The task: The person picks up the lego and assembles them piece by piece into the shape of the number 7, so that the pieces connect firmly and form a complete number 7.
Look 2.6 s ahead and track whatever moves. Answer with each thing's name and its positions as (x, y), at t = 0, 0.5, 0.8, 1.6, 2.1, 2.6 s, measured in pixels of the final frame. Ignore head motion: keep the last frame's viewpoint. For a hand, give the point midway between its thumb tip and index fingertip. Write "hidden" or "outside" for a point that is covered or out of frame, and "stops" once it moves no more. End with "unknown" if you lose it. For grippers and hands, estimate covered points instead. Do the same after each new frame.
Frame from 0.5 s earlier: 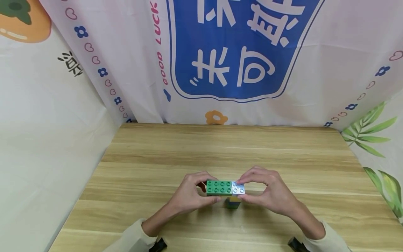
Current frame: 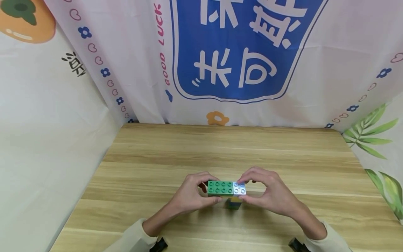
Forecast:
left hand: (216, 192) (217, 192) (217, 192) (214, 188) (213, 177) (212, 173)
right hand: (233, 191) (233, 192) (233, 191) (234, 190) (235, 180) (231, 174)

